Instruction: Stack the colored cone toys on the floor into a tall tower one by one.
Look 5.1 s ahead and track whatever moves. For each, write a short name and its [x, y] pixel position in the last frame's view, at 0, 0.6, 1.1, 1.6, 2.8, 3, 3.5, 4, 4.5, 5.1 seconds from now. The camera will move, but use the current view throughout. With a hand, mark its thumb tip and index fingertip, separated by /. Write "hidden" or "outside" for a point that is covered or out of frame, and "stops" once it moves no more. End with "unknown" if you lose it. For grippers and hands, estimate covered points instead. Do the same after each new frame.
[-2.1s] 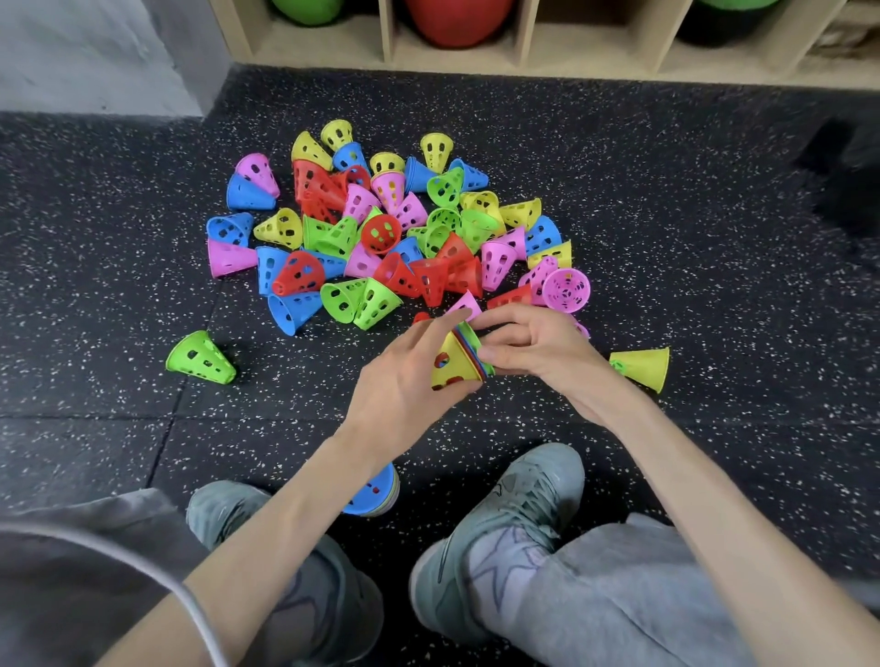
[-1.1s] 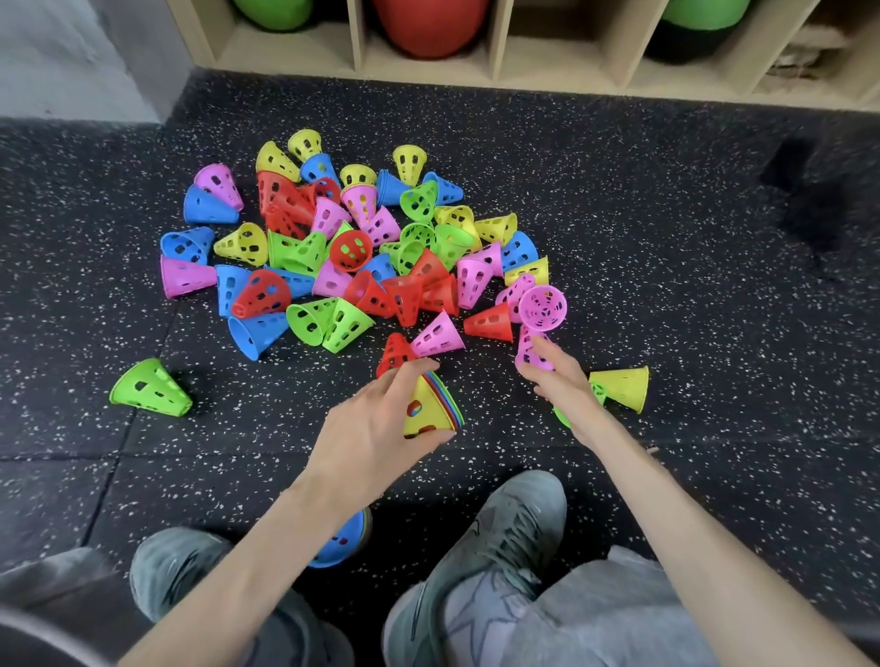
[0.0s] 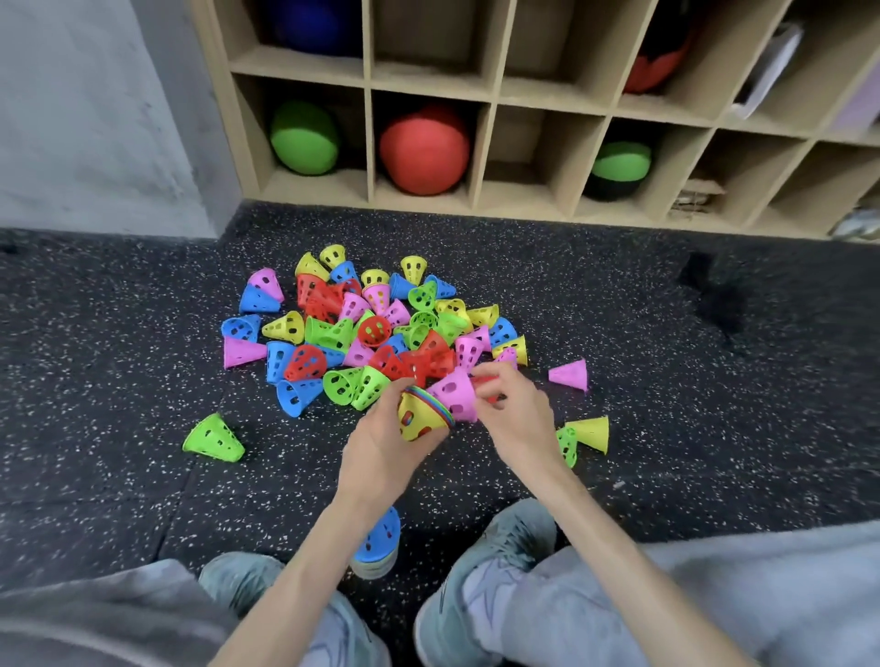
nested cone stack with yellow outer cone: [422, 414] [404, 401] [378, 395] [352, 451] [371, 520] stops
pink perforated cone: [455, 395] [440, 406] hidden hidden hidden hidden hidden hidden hidden hidden
green perforated cone: [213, 439] [213, 439] [213, 439] [213, 439] [213, 439] [213, 439] [213, 439] [240, 434] [254, 439] [258, 432]
green perforated cone: [369, 388] [369, 388] [369, 388] [369, 388] [369, 388] [369, 388] [369, 388] [364, 384] [353, 410] [353, 410]
left hand: [447, 429]/[414, 380] [426, 411]/[393, 358] [393, 388]/[354, 348] [354, 447]/[344, 427] [312, 437]/[305, 419] [275, 436]/[268, 409] [252, 434]/[234, 405] [250, 449]/[229, 410] [270, 450]/[227, 416] [273, 437]/[243, 419]
right hand: [479, 397]/[469, 375] [429, 397]/[429, 389] [405, 405]/[412, 365] [358, 505]/[367, 448] [380, 448]/[369, 436] [376, 430]/[363, 422] [375, 398]/[359, 391] [377, 391]/[370, 373] [376, 366]/[358, 361] [293, 389]/[289, 377]

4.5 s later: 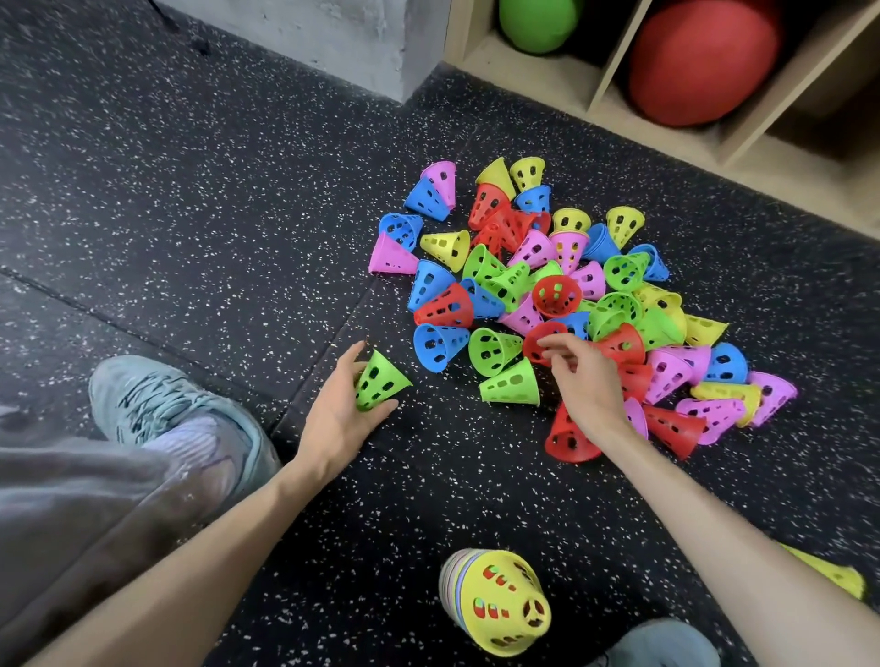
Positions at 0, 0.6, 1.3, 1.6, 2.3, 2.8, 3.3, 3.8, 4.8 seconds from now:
green perforated cone: [380, 381] [386, 372] [379, 409] [391, 418] [435, 422] [480, 370] [516, 352] [524, 344] hidden
blue perforated cone: [439, 345] [433, 347] [443, 370] [466, 348] [442, 382] [494, 355] [532, 354] [542, 345] hidden
red perforated cone: [445, 307] [445, 307] [445, 307] [445, 307] [445, 307] [445, 307] [443, 319] [442, 345] [453, 400]
left hand: [394, 403]/[360, 341] [401, 387]/[375, 351] [398, 427]/[371, 371] [408, 439]/[383, 377] [448, 429]/[414, 366] [447, 365]/[442, 348] [438, 342]/[432, 306] [429, 365]/[426, 344] [472, 421]/[452, 367]
right hand: [558, 358]/[536, 341] [444, 342]/[443, 322] [464, 373]/[461, 363] [494, 364]/[494, 351] [476, 399]/[465, 402] [497, 375]/[496, 371] [531, 365]/[529, 365] [537, 359]/[537, 357] [476, 401]/[469, 394]

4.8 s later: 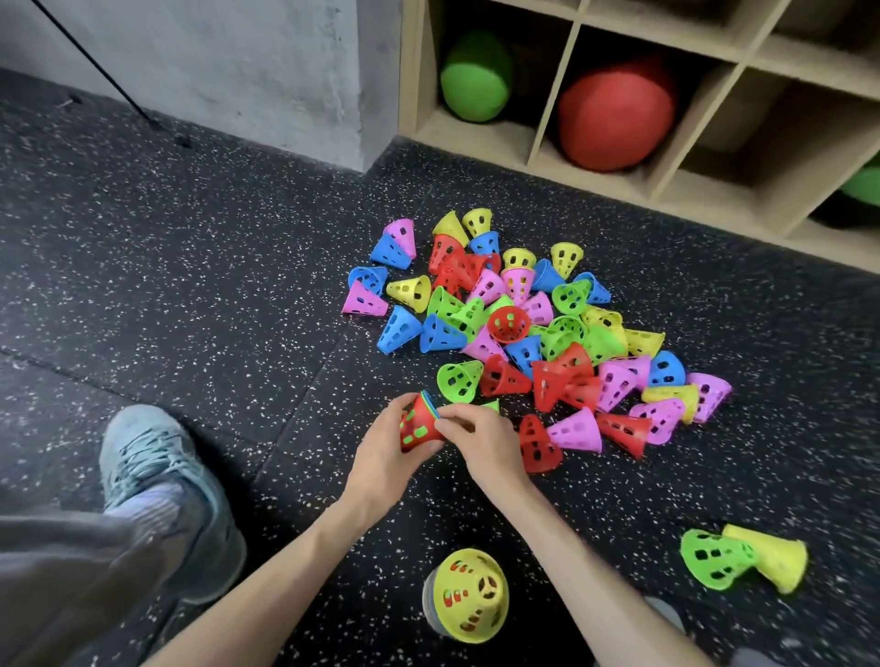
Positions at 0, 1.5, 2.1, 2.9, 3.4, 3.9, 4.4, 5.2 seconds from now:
red perforated cone: [419, 422] [422, 428] [420, 424] [419, 424] [418, 424] [421, 429] [456, 436] [471, 457]
yellow perforated cone: [674, 399] [674, 399] [674, 399] [664, 396] [659, 394] [627, 352] [482, 422] [492, 446]
left hand: [439, 441]/[418, 394] [434, 440]/[413, 411] [435, 434]/[412, 411] [434, 436]/[414, 411] [434, 436]/[414, 412] [438, 442]/[411, 413] [476, 460]/[449, 419] [495, 483]/[472, 420]
right hand: [439, 420]/[432, 415] [605, 396]/[597, 376] [607, 361]/[597, 345] [658, 394]/[631, 372] [684, 399]/[670, 400] [654, 360]/[648, 338] [490, 424]/[478, 405] [514, 445]/[492, 437]

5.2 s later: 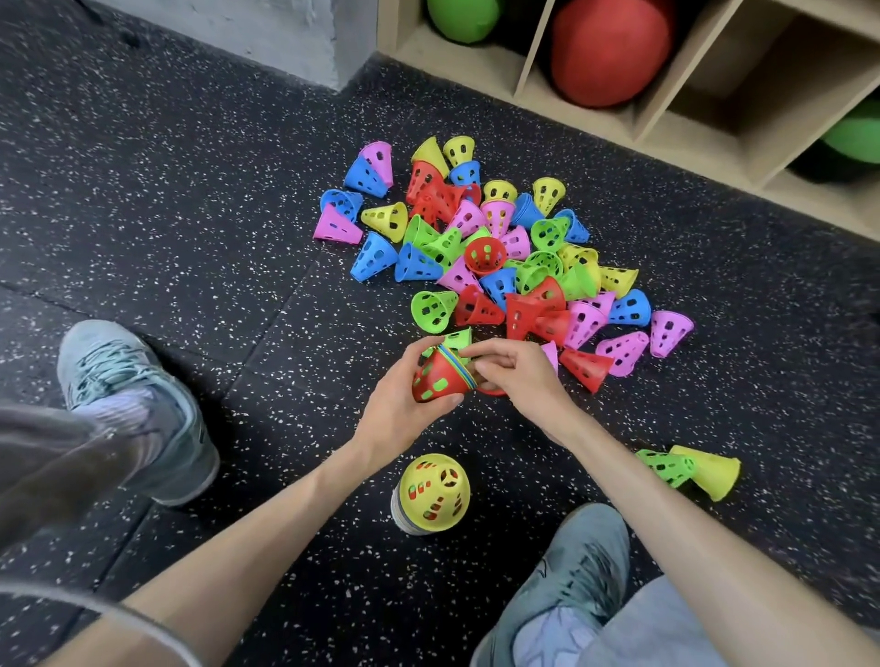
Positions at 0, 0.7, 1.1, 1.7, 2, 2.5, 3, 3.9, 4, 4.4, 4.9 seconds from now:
red perforated cone: [440, 375] [418, 387] [422, 388] [443, 363] [451, 348] [463, 367] [453, 399] [444, 474] [445, 480] [439, 489] [439, 489]
pink perforated cone: [549, 356] [536, 359] [534, 361] [521, 333] [487, 334] hidden hidden hidden hidden hidden hidden
red perforated cone: [491, 386] [491, 386] [491, 386] [491, 386] [491, 386] [491, 386] [491, 386] [491, 386] [491, 386] [491, 386] [517, 365]
left hand: [462, 397]/[442, 339] [438, 402]/[416, 353] [443, 405]/[423, 356] [464, 386]/[445, 328] [477, 383]/[463, 304] [469, 404]/[480, 322] [473, 423]/[458, 360] [465, 527]/[461, 467] [480, 522]/[455, 461] [446, 413]/[440, 398] [437, 399]/[438, 349]
right hand: [482, 363]/[461, 354] [565, 370]/[554, 346] [553, 375]/[554, 357] [547, 336]/[550, 306] [498, 344]/[487, 314] [516, 387]/[499, 329] [474, 484]/[477, 410] [491, 482]/[482, 449] [497, 470]/[488, 441] [519, 420]/[503, 398] [520, 392]/[509, 369]

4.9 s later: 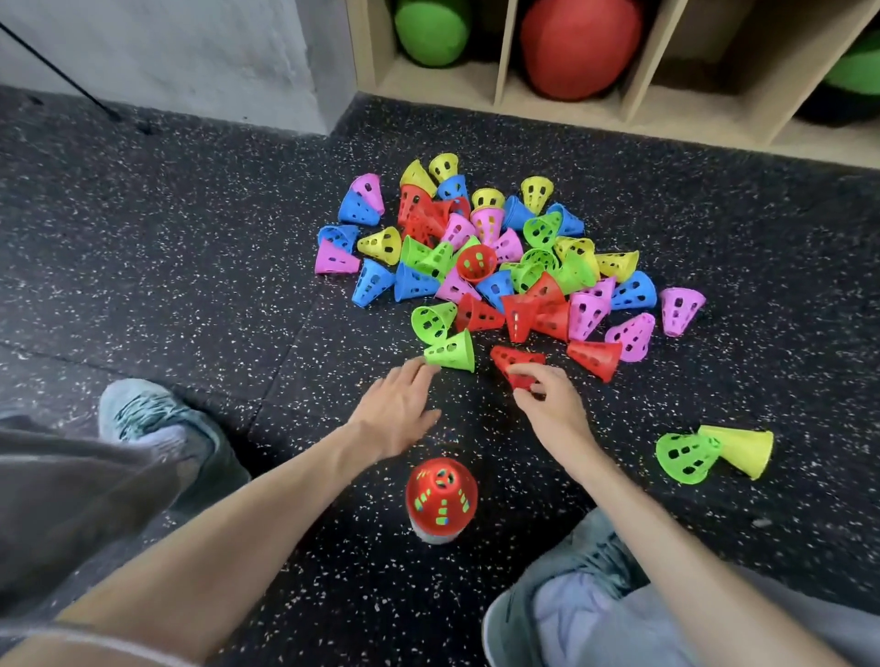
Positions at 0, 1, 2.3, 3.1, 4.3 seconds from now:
green perforated cone: [452, 352] [462, 377] [434, 402] [438, 406] [452, 375]
red perforated cone: [516, 364] [501, 362] [479, 377] [478, 382] [477, 369]
red perforated cone: [595, 358] [595, 358] [606, 357] [574, 442] [574, 442]
left hand: [440, 407]/[436, 359] [454, 392]/[447, 363] [424, 417]/[411, 398] [428, 422]/[412, 396] [399, 347]/[392, 334]
right hand: [518, 390]/[504, 369] [518, 375]/[511, 349] [604, 386]/[597, 362] [498, 379]/[495, 364] [471, 374]/[469, 364]

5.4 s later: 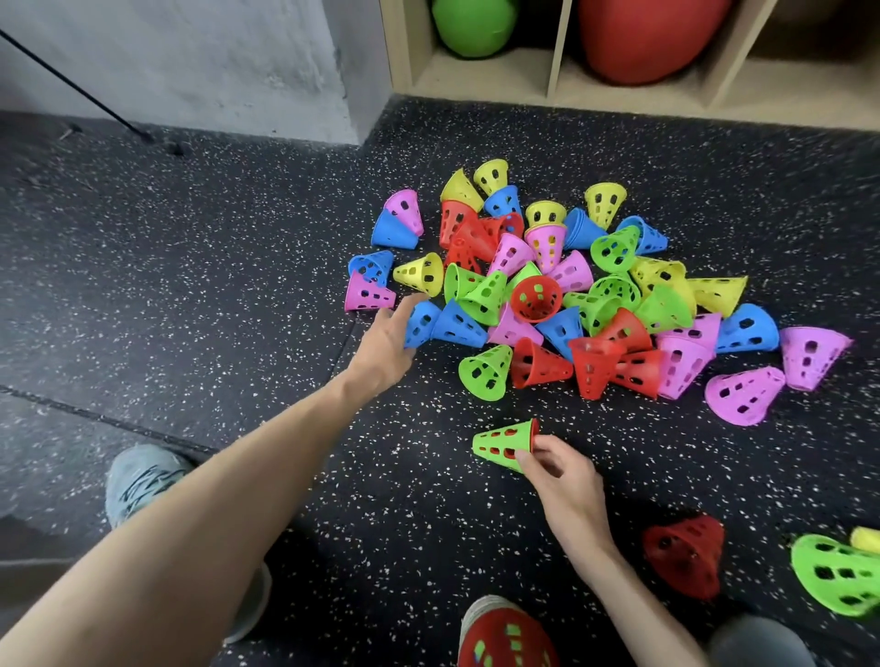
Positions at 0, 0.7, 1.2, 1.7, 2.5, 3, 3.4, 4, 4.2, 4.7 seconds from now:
green perforated cone: [505, 444] [494, 465] hidden hidden hidden hidden hidden hidden hidden hidden
blue perforated cone: [419, 323] [423, 506] [485, 498] [576, 509] [617, 523] [626, 526] [635, 511] [591, 506] [567, 504] [511, 456]
yellow perforated cone: [865, 539] [865, 539] [865, 539] [865, 539] outside [879, 503] [698, 443] [586, 447] [569, 446] [520, 412]
left hand: [402, 351]/[423, 299] [415, 539]/[427, 462] [497, 518]/[498, 438] [584, 536]/[595, 457] [618, 549]/[624, 473] [625, 552]/[635, 475] [637, 535]/[635, 448] [602, 534]/[588, 432] [582, 534]/[562, 437] [535, 479]/[511, 400]
right hand: [520, 453]/[517, 447] [517, 476]/[508, 462] [529, 491]/[502, 489] [619, 508]/[594, 506] outside outside [768, 481]/[769, 419] [623, 497]/[600, 458] [604, 498]/[577, 461] [544, 445]/[516, 420]

